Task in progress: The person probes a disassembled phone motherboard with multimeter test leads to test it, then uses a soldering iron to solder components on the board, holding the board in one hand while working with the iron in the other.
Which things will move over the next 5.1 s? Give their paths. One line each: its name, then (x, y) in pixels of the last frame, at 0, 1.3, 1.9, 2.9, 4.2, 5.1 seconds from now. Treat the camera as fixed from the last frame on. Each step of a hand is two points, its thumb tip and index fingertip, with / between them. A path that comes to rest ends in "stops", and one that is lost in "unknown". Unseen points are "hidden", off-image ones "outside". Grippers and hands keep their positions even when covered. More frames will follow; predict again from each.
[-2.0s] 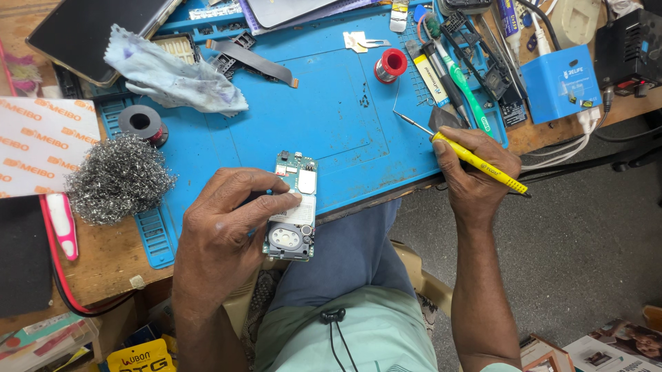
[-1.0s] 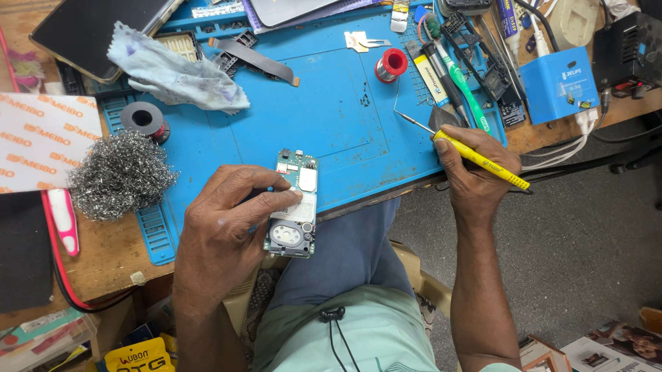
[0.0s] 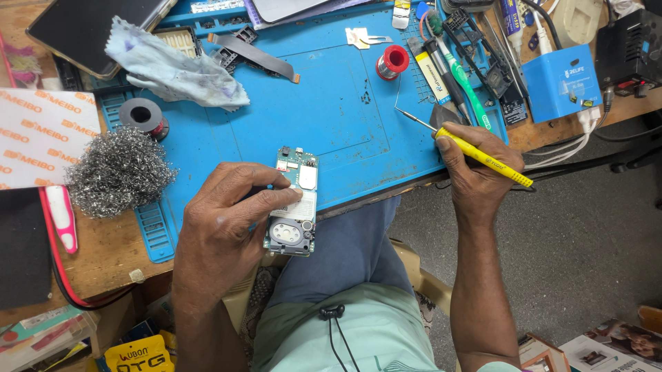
phone motherboard: (294, 202) (294, 202) (294, 202) (301, 197) (306, 208) (332, 156)
yellow soldering iron: (464, 148) (464, 147) (461, 150) (436, 161) (421, 160) (463, 141)
left hand: (283, 213)/(296, 196) (281, 212)/(296, 193) (280, 211)/(296, 194) (285, 210)/(302, 189) (285, 231)/(306, 206) (302, 158)/(334, 141)
right hand: (441, 134)/(449, 123) (439, 137)/(449, 124) (435, 138)/(445, 126) (416, 158)/(422, 141) (399, 149)/(397, 137) (453, 132)/(449, 123)

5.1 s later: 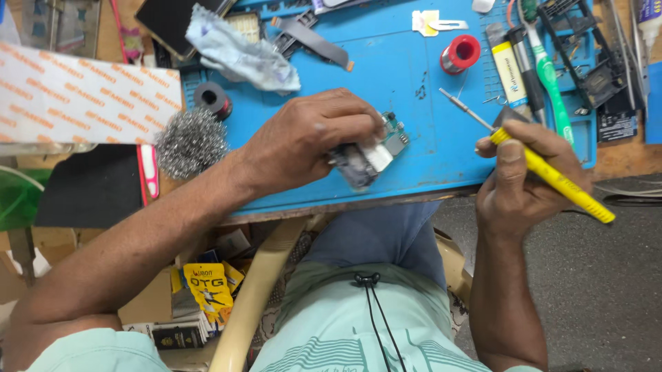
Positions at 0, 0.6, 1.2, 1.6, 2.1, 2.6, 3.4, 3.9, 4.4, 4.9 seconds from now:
phone motherboard: (370, 152) (359, 159) (360, 150) (361, 149) (358, 150) (359, 152) (359, 152) (359, 152) (361, 153) (361, 158)
yellow soldering iron: (528, 156) (525, 170) (512, 147) (515, 133) (500, 132) (548, 161) (540, 160) (566, 147) (571, 144) (577, 143)
left hand: (342, 148)/(373, 138) (350, 167)/(365, 154) (349, 158)/(366, 142) (349, 155)/(366, 141) (345, 152)/(365, 140) (337, 152)/(362, 142) (342, 156)/(364, 145) (339, 155)/(365, 145) (338, 156)/(365, 146) (340, 160)/(365, 151)
right hand: (515, 144)/(516, 132) (506, 160)/(506, 144) (493, 125)/(482, 132) (507, 111)/(485, 128) (488, 114)/(471, 118) (512, 134)/(516, 131) (508, 133)/(507, 134) (545, 126)/(537, 126) (553, 129)/(540, 129) (559, 134)/(544, 136)

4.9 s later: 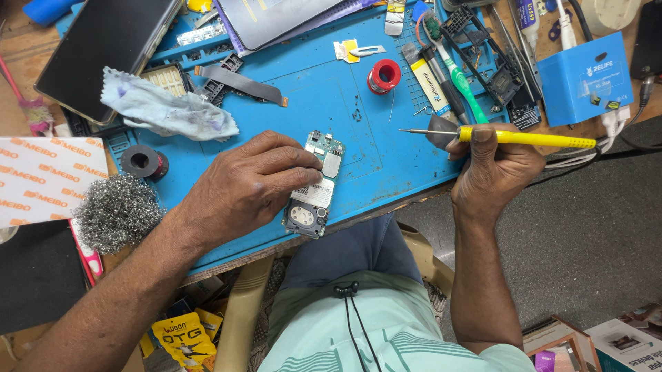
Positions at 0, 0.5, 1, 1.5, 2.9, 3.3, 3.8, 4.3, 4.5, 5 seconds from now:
phone motherboard: (314, 185) (301, 172) (304, 172) (310, 171) (298, 164) stops
yellow soldering iron: (498, 136) (493, 136) (485, 137) (491, 136) (396, 182) (306, 227) (285, 251) (348, 243) (373, 188) (376, 180)
steel wool ball: (118, 213) (118, 213) (118, 213) (118, 213) (202, 216) (219, 207) (218, 209) (217, 209) (217, 210) (224, 207)
small black spool of copper wire: (144, 162) (144, 162) (144, 162) (144, 162) (248, 159) (239, 156) stops
left hand: (295, 189)/(317, 177) (285, 171)/(305, 160) (279, 167)/(306, 160) (291, 178)/(307, 156) (208, 207)/(198, 172) (225, 211)/(205, 189) (218, 211)/(205, 197) (218, 211)/(203, 198) (224, 216)/(204, 180) (237, 214)/(222, 181)
right hand: (482, 132)/(471, 133) (473, 126)/(467, 121) (463, 124)/(465, 117) (464, 123)/(471, 118) (380, 180)/(390, 163) (282, 218)/(277, 211) (266, 238)/(259, 229) (316, 236)/(314, 220) (396, 176)/(371, 184) (412, 169)/(375, 181)

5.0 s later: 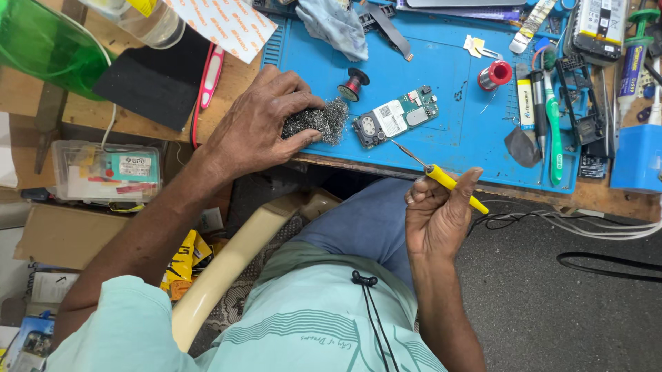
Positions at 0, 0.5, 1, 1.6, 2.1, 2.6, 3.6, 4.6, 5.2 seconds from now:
phone motherboard: (395, 117) (395, 117) (395, 117) (395, 117) (395, 117) (395, 117) (395, 117) (405, 127) (404, 148)
yellow soldering iron: (441, 177) (360, 180) (371, 203) (385, 196) (372, 202) (379, 180) (517, 190) (430, 153) (530, 176)
steel wool ball: (317, 121) (316, 122) (318, 125) (306, 124) (303, 131) (308, 128) (299, 109) stops
left hand: (316, 138)/(321, 104) (316, 131)/(314, 107) (313, 130)/(311, 110) (307, 138)/(316, 96) (300, 143)/(298, 114) (307, 140)/(302, 116) (315, 140)/(300, 64) (399, 161)/(403, 107) (380, 154)/(401, 145)
right hand: (480, 178)/(438, 178) (353, 177)/(356, 156) (350, 182)/(345, 163) (377, 189)/(382, 177) (356, 179)/(355, 165) (349, 150)/(350, 138) (498, 189)/(514, 179) (404, 146)/(416, 134) (509, 163)/(527, 156)

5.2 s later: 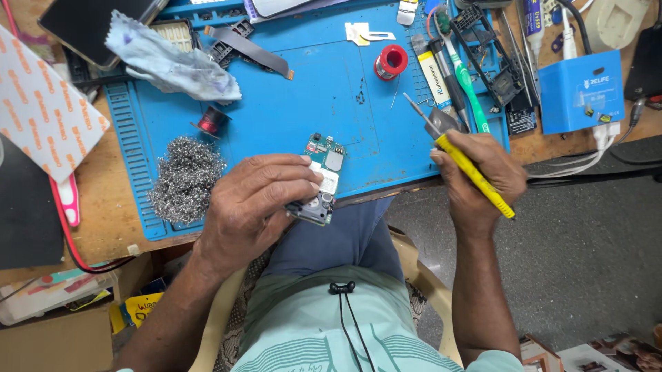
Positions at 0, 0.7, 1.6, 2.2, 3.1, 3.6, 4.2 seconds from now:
yellow soldering iron: (459, 157) (454, 163) (454, 161) (455, 161) (457, 161) (451, 172) (451, 175)
right hand: (435, 148)/(450, 136) (431, 144)/(440, 135) (431, 144)/(440, 135) (434, 144)/(442, 134) (436, 149)/(444, 139) (429, 157)/(441, 151) (427, 162)/(436, 157)

